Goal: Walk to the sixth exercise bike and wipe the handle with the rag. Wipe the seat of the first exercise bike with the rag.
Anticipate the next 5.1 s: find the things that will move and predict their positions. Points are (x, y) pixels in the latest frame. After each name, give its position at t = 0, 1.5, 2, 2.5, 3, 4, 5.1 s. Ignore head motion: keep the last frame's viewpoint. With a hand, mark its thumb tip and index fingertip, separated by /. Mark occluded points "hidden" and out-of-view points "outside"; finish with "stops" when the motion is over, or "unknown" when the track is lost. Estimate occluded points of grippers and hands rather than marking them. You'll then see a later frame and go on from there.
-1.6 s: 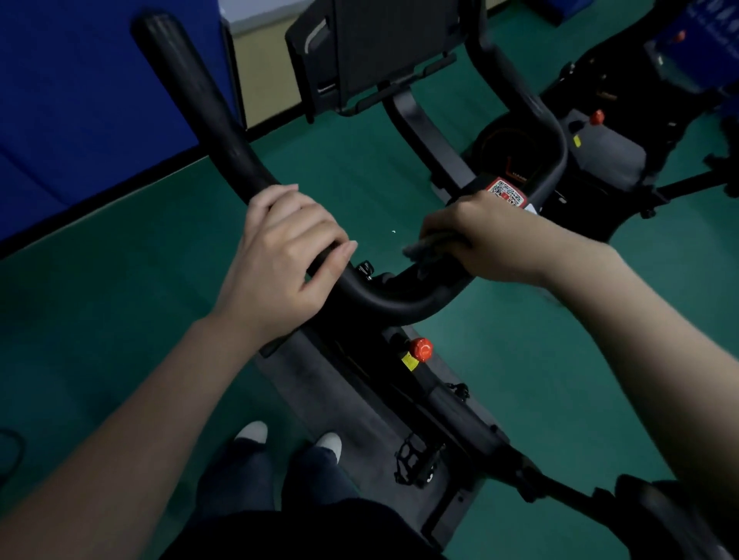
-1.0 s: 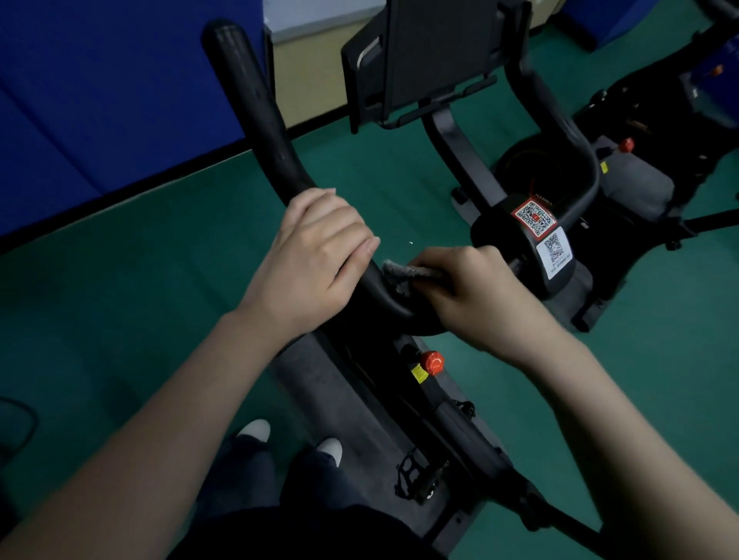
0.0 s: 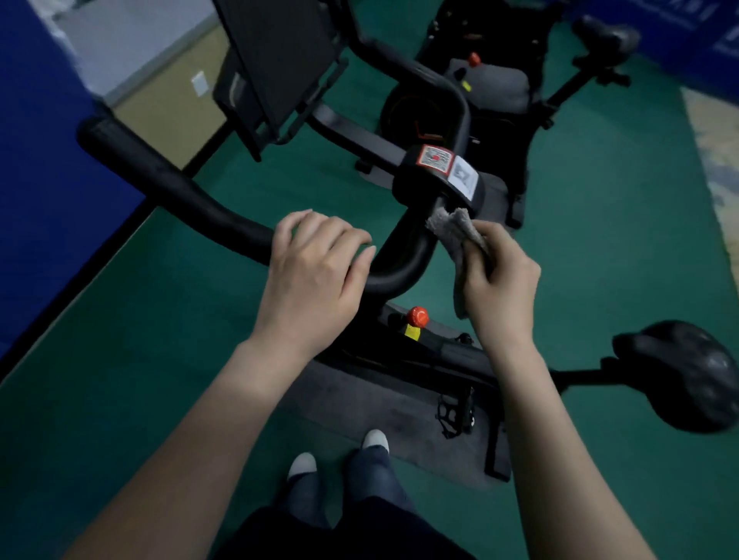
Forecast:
gray cleaning rag: (457, 240) outside outside outside outside outside (659, 360)
left hand: (364, 246)/(361, 242) outside outside/(714, 523) (705, 499)/(669, 463) outside/(738, 481) (724, 437)/(673, 425) (702, 417)/(705, 402)
right hand: (470, 243)/(459, 225) outside outside outside outside outside (661, 352)/(657, 363)

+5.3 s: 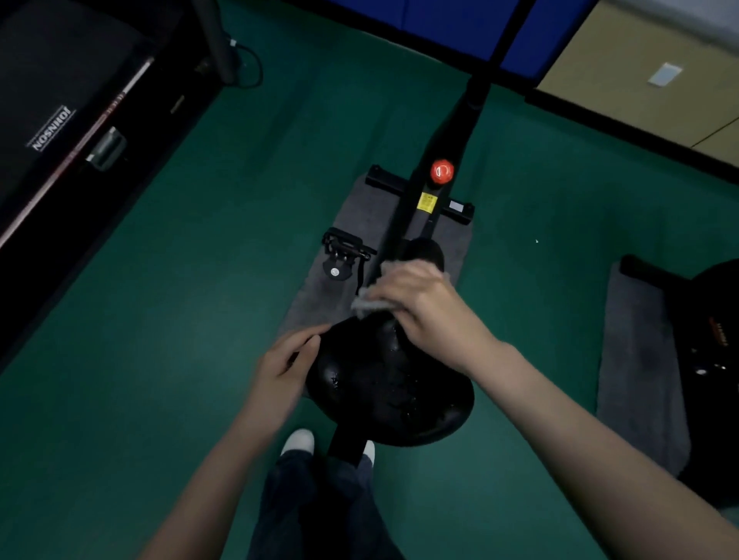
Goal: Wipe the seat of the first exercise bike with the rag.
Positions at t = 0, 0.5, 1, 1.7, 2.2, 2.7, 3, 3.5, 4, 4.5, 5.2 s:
gray cleaning rag: (375, 300) (372, 262) (440, 254) (430, 317) (371, 342) (436, 338) (443, 352) (474, 364) (455, 418) (431, 376) (323, 372)
left hand: (319, 338)/(337, 328) (320, 338)/(338, 329) (317, 339)/(336, 330) (317, 340)/(335, 328) (358, 411)/(332, 326) (352, 435)/(338, 328) (355, 437)/(337, 328) (356, 438)/(335, 328) (340, 440)/(333, 331) (339, 433)/(328, 326) (343, 418)/(325, 328)
right hand: (392, 305)/(367, 296) (383, 253)/(376, 257) (443, 265)/(436, 245) (442, 349)/(430, 318) (405, 354)/(375, 339) (462, 357)/(446, 328) (470, 380)/(450, 346) (467, 370)/(464, 352) (443, 445)/(462, 416) (429, 417)/(438, 378) (349, 404)/(321, 373)

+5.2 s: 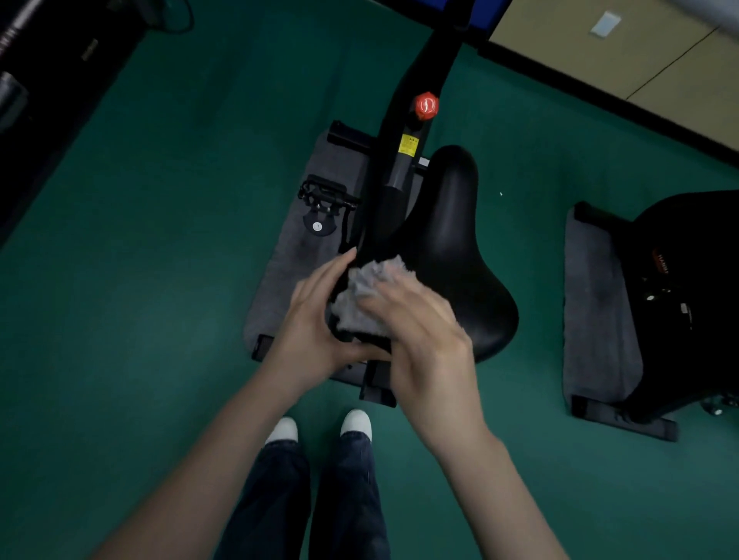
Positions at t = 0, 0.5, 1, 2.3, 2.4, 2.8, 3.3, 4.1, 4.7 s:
gray cleaning rag: (369, 293) (318, 285) (330, 333) (504, 315) (530, 304) hidden hidden (394, 304) (498, 354)
left hand: (391, 347)/(357, 250) (408, 361)/(341, 290) (434, 356)/(372, 319) (431, 371)/(340, 306) (417, 368)/(325, 289) (393, 355)/(347, 255) (359, 342)/(350, 259) (352, 334)/(347, 267) (344, 342)/(351, 283)
right hand: (406, 324)/(367, 296) (339, 266)/(310, 274) (341, 304)/(318, 331) (521, 333)/(502, 309) (535, 320)/(536, 294) unknown

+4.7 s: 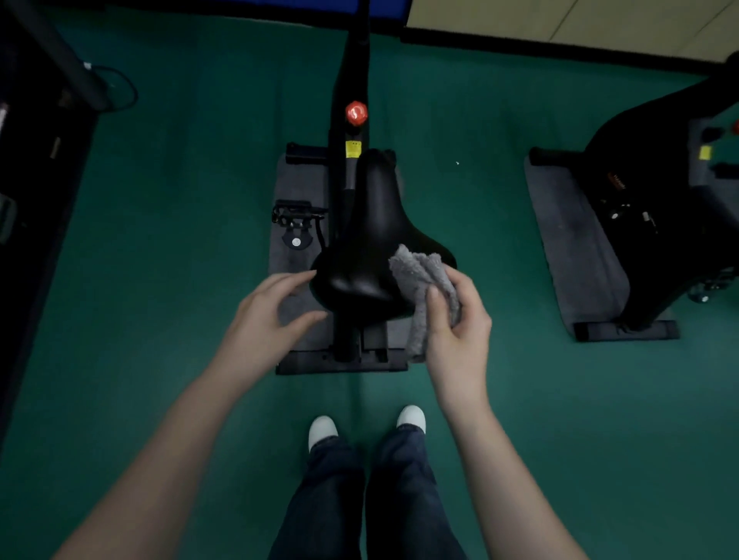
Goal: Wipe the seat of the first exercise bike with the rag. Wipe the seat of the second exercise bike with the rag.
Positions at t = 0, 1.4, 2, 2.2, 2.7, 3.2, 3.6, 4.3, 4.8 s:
gray cleaning rag: (424, 289) outside outside outside outside outside outside outside outside
left hand: (323, 315)/(317, 273) outside outside outside outside outside outside outside outside
right hand: (431, 291)/(426, 268) outside outside outside outside outside outside outside outside

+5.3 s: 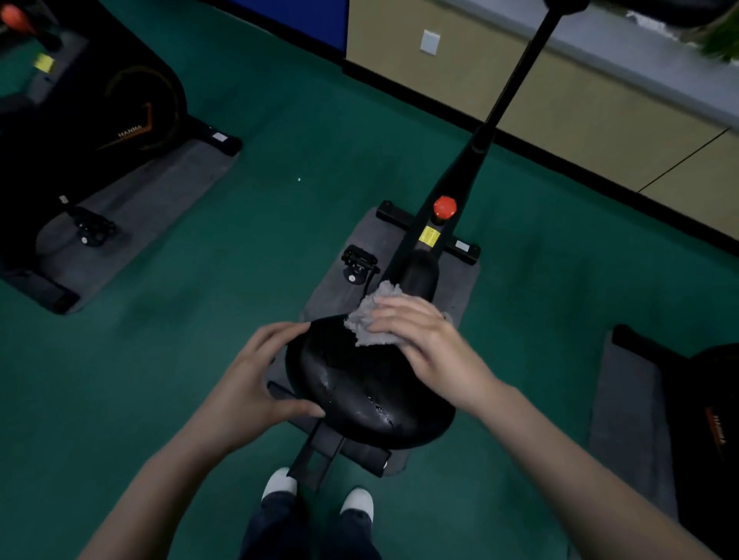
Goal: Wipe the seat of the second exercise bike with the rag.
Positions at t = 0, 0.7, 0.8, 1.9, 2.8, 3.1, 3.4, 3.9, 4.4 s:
gray cleaning rag: (374, 314) (355, 290) (349, 299) (443, 348) (389, 398) (394, 332) (332, 382) (323, 369) (367, 391)
left hand: (324, 415)/(316, 325) (323, 414)/(314, 325) (323, 415)/(315, 326) (323, 415)/(315, 319) (318, 413)/(312, 321) (319, 412)/(297, 327) (320, 420)/(295, 332) stops
right hand: (389, 336)/(371, 327) (366, 287)/(358, 284) (364, 293)/(353, 295) (441, 344)/(429, 346) (413, 436)/(389, 395) (420, 364)/(403, 324) (375, 407)/(329, 390) (360, 382)/(321, 375) (373, 414)/(369, 388)

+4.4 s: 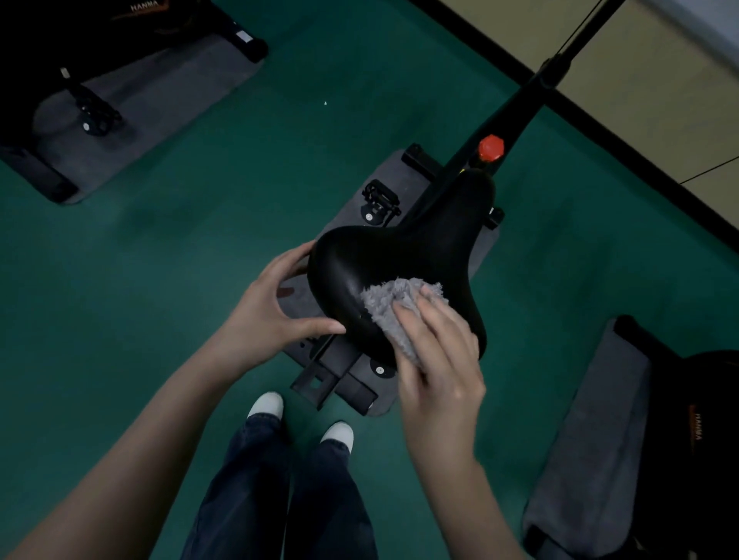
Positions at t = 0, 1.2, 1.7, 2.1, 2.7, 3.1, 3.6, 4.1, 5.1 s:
gray cleaning rag: (400, 307) (487, 353) (449, 338) (416, 325) (363, 304) (306, 251) (306, 295) (339, 359) (378, 230)
left hand: (344, 328)/(324, 239) (342, 330)/(324, 241) (339, 329)/(323, 240) (337, 330)/(323, 241) (330, 319)/(317, 249) (340, 333)/(327, 302) (393, 353)/(358, 319) (424, 370)/(392, 350) (405, 367)/(397, 349)
right hand: (402, 333)/(404, 304) (497, 349)/(496, 339) unknown

